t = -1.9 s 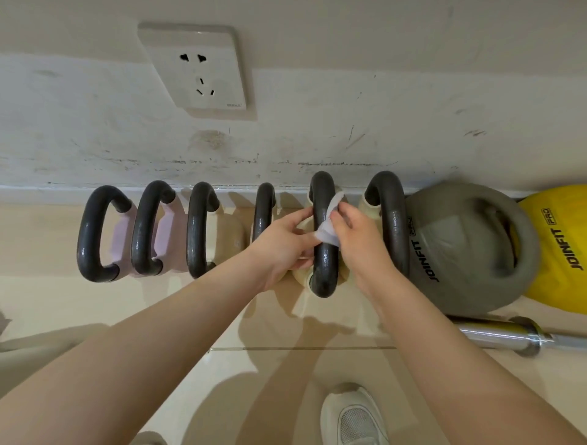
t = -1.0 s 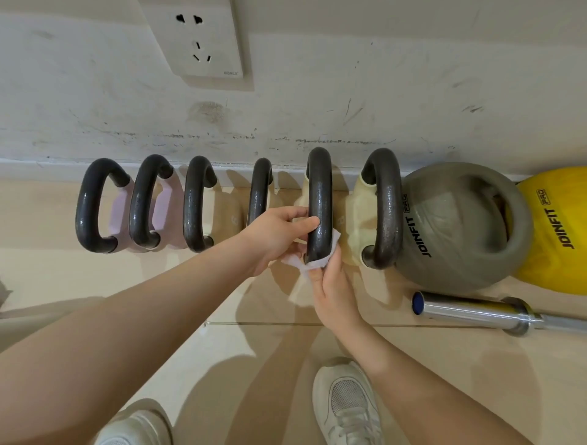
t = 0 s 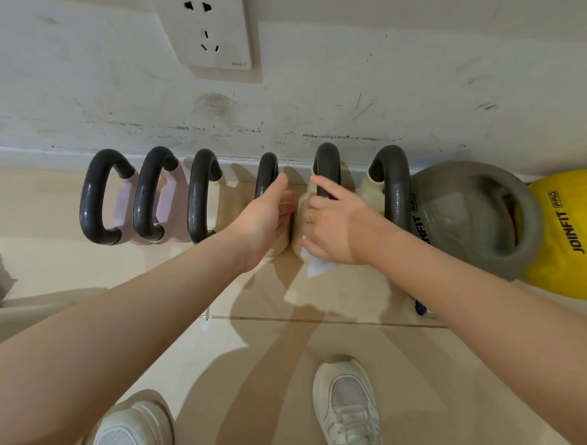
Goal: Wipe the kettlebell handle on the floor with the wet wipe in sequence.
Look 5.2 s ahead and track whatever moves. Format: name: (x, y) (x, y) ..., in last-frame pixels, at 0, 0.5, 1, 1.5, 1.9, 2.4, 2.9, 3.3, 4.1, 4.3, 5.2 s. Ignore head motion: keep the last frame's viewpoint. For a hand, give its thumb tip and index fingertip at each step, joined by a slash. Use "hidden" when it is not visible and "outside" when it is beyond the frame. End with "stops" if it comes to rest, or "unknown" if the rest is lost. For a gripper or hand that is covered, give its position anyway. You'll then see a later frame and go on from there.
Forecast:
white wet wipe: (317, 263) (315, 256) (312, 249) (310, 241) (326, 253) (330, 204) (333, 173) (309, 156) (336, 224) (330, 226) (303, 231)
left hand: (287, 176)/(299, 194) (283, 175)/(293, 195) (280, 175)/(295, 194) (289, 184)/(310, 205) (303, 185)/(325, 211) (313, 193)/(322, 201) (337, 202)/(334, 202) (322, 224)/(323, 217) (295, 202)/(290, 179) (291, 183)/(299, 186) (290, 168)/(308, 176)
right hand: (308, 231)/(326, 239) (320, 266)/(316, 247) (323, 255)/(319, 239) (312, 253)/(318, 210) (312, 252)/(321, 234) (331, 158)/(330, 157) (326, 161)/(326, 132) (307, 151)/(295, 165) (299, 192)/(322, 205) (289, 246)/(320, 246) (305, 244)/(300, 219)

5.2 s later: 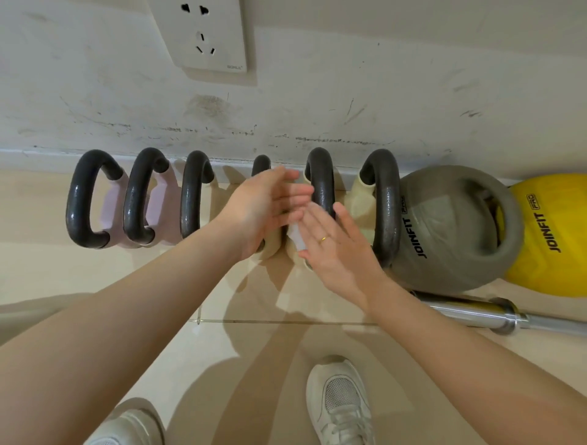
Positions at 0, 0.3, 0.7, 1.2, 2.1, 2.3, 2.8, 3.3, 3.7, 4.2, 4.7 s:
white wet wipe: (297, 233) (317, 204) (322, 175) (330, 180) (396, 166) (392, 157) (397, 201) (385, 268) (405, 231) (386, 257) hidden
left hand: (285, 171)/(302, 179) (297, 168)/(306, 176) (328, 203)/(327, 206) (330, 201)/(321, 196) (395, 190)/(389, 200) (392, 190)/(386, 195) (393, 196)/(387, 203) (382, 225)/(380, 235) (382, 212)/(388, 233) (370, 189)/(370, 220) (371, 182)/(370, 212)
right hand: (299, 246)/(293, 221) (314, 186)/(315, 158) (317, 145)/(304, 148) (338, 150)/(318, 161) (401, 163)/(387, 162) (392, 167)/(391, 150) (386, 243)/(397, 203) (385, 264)/(376, 242) (376, 261)/(409, 221) (372, 280)/(360, 257) (375, 274)/(362, 259)

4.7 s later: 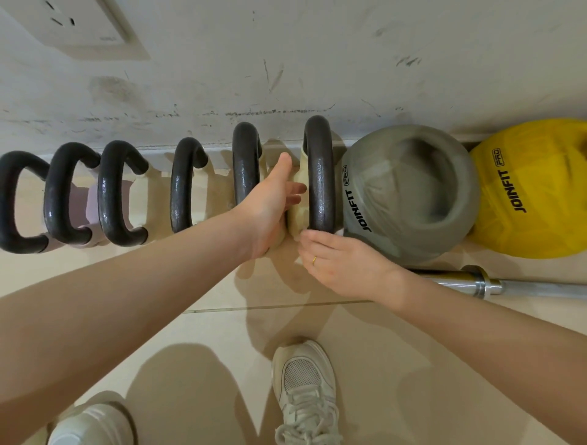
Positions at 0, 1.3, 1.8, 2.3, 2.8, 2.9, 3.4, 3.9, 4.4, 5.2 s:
white wet wipe: hidden (304, 143) (338, 180) (326, 244) (330, 229) (325, 229) (315, 192) (305, 154) (320, 147) (306, 145)
left hand: (295, 156)/(311, 188) (293, 154)/(314, 168) (326, 209)/(319, 182) (326, 205)/(319, 181) (325, 204)/(316, 182) (322, 192)/(311, 180) (290, 179)/(311, 187) (302, 182)/(312, 194) (341, 193)/(333, 183) (333, 220)/(326, 203)
right hand: (324, 254)/(312, 238) (308, 147)/(300, 129) (334, 174)/(303, 188) (316, 247)/(324, 212) (320, 259)/(336, 201) (322, 252)/(337, 210) (323, 243)/(310, 232) (305, 176)/(304, 179) (326, 151)/(321, 128) (297, 104)/(289, 151)

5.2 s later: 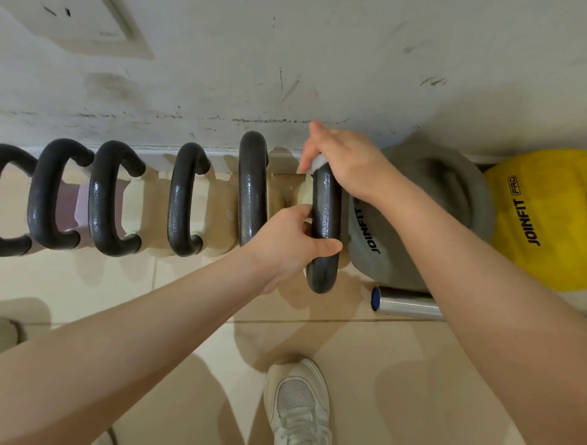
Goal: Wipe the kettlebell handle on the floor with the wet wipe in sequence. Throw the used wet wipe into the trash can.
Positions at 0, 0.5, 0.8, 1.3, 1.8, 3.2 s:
white wet wipe: (318, 162) hidden hidden hidden hidden outside
left hand: (342, 245)/(335, 223) (340, 238)/(335, 220) (343, 229)/(337, 212) (344, 218)/(342, 207) (298, 215)/(307, 209) outside
right hand: (313, 119)/(299, 167) (277, 149)/(308, 180) (334, 119)/(320, 138) (356, 149)/(316, 170) (338, 244)/(324, 230) outside

